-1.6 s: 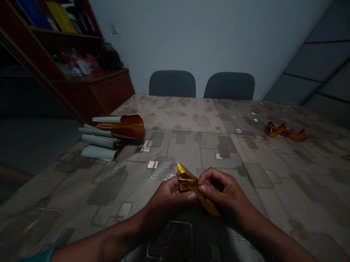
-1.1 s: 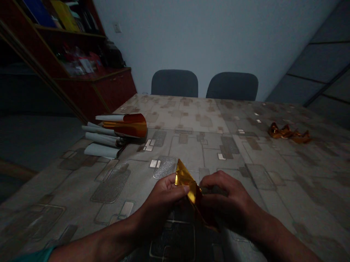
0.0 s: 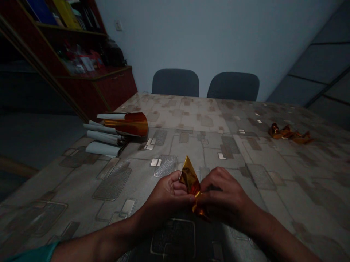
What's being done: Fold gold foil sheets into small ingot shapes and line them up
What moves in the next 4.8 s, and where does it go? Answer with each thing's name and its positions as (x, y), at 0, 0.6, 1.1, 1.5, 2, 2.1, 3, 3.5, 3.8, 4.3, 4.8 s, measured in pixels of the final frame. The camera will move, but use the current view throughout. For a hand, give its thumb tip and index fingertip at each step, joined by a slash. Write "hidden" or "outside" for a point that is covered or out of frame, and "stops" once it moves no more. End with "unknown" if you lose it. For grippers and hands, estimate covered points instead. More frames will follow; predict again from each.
folded gold foil ingot: (195, 190) (193, 189) (195, 189) (192, 184) (192, 180) (193, 178) (195, 177) (197, 176) (197, 178) (199, 179) (195, 177)
left hand: (200, 198)/(193, 182) (199, 200)/(193, 183) (201, 201)/(196, 188) (202, 199)/(197, 187) (202, 196)/(188, 168) (204, 201)/(184, 163) (195, 194)/(192, 198) (190, 189)/(194, 190) (192, 192)/(192, 196) (194, 196)/(194, 196) (193, 193)/(192, 192)
right hand: (199, 207)/(194, 204) (202, 203)/(198, 201) (202, 200)/(199, 201) (199, 198)/(200, 202) (201, 195)/(205, 196) (201, 194)/(206, 195) (200, 192)/(202, 192) (201, 190)/(206, 183) (200, 191)/(205, 187) (205, 182)/(200, 184) (202, 193)/(202, 186)

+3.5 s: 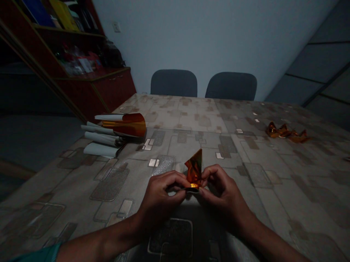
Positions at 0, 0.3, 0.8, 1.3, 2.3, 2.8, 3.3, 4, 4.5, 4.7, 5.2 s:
folded gold foil ingot: (194, 175) (194, 178) (196, 178) (192, 176) (197, 188) (196, 182) (196, 193) (192, 187) (188, 187) (188, 188) (189, 194)
left hand: (187, 189)/(191, 190) (189, 191)/(189, 195) (192, 195)/(191, 196) (190, 192)/(189, 191) (190, 200)/(193, 193) (190, 197)/(187, 189) (182, 192)/(183, 190) (183, 175)/(193, 170) (188, 187)/(190, 166) (189, 187)/(191, 166) (191, 191)/(192, 168)
right hand: (198, 189)/(202, 183) (197, 191)/(202, 186) (202, 181)/(197, 184) (200, 192)/(199, 185) (201, 182)/(202, 182) (213, 172)/(212, 161) (215, 189)/(201, 191) (206, 198)/(198, 195) (197, 201)/(190, 197) (200, 197)/(194, 197) (199, 195)/(193, 195)

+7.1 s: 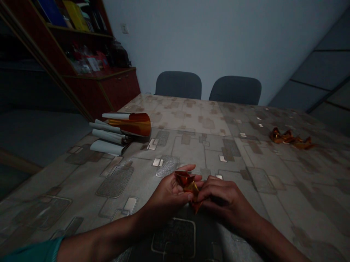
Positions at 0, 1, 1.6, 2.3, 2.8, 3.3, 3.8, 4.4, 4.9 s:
folded gold foil ingot: (191, 189) (193, 184) (197, 190) (198, 197) (199, 195) (197, 194) (194, 190) (193, 186) (194, 186)
left hand: (197, 196)/(193, 168) (199, 197)/(196, 173) (192, 182)/(199, 177) (198, 198)/(195, 191) (201, 205)/(194, 190) (201, 207)/(196, 193) (199, 198)/(197, 179) (194, 188)/(193, 172) (191, 182)/(187, 171)
right hand: (196, 204)/(196, 206) (199, 192)/(202, 200) (205, 195)/(209, 201) (204, 194)/(205, 202) (204, 190)/(206, 202) (202, 189)/(205, 201) (206, 186)/(207, 198) (203, 190)/(202, 200) (201, 195)/(197, 191)

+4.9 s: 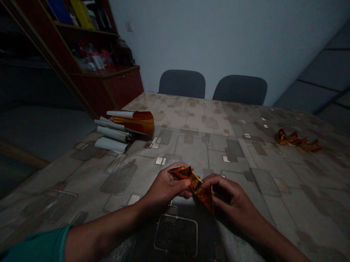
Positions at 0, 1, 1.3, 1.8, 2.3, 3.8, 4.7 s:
left hand: (194, 181)/(190, 171) (197, 181)/(188, 175) (201, 187)/(192, 179) (198, 187)/(194, 179) (200, 189)/(199, 182) (200, 186)/(193, 183) (197, 179)/(189, 177)
right hand: (204, 195)/(201, 191) (203, 203)/(197, 206) (201, 200)/(203, 206) (206, 187)/(211, 197) (205, 192)/(213, 201) (206, 189)/(203, 192) (202, 194)/(203, 192)

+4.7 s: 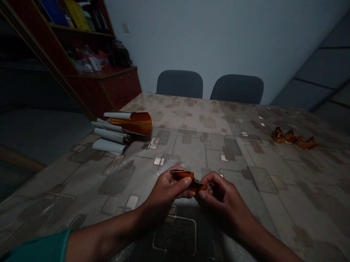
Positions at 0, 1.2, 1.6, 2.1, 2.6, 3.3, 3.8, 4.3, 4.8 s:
folded gold foil ingot: (191, 183) (198, 184) (198, 207) (200, 193) (196, 181) (199, 184) (202, 186) (197, 179) (198, 183)
left hand: (194, 178)/(187, 177) (200, 190)/(196, 182) (201, 200)/(207, 193) (198, 185)/(192, 177) (197, 183)/(186, 177) (200, 186)/(192, 185) (196, 181)/(196, 179) (194, 179)/(187, 178) (195, 179)/(188, 180)
right hand: (200, 193)/(201, 191) (207, 186)/(208, 191) (203, 200)/(201, 206) (212, 180)/(204, 173) (199, 192)/(200, 190) (208, 187)/(208, 190) (206, 187)/(207, 191) (215, 176)/(206, 173) (205, 200)/(194, 197)

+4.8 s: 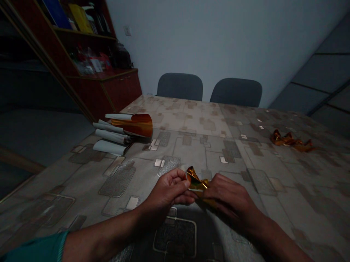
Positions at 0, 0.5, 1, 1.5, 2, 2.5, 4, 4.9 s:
left hand: (196, 181)/(188, 182) (196, 181)/(188, 183) (199, 184)/(188, 184) (199, 187)/(187, 187) (201, 193)/(189, 188) (201, 193)/(189, 188) (201, 192)/(193, 189) (203, 198)/(197, 191)
right hand: (205, 202)/(194, 199) (207, 195)/(199, 196) (206, 195)/(201, 194) (204, 196)/(202, 199) (204, 189)/(206, 194) (205, 195)/(206, 201) (206, 191)/(207, 197) (205, 191)/(207, 198)

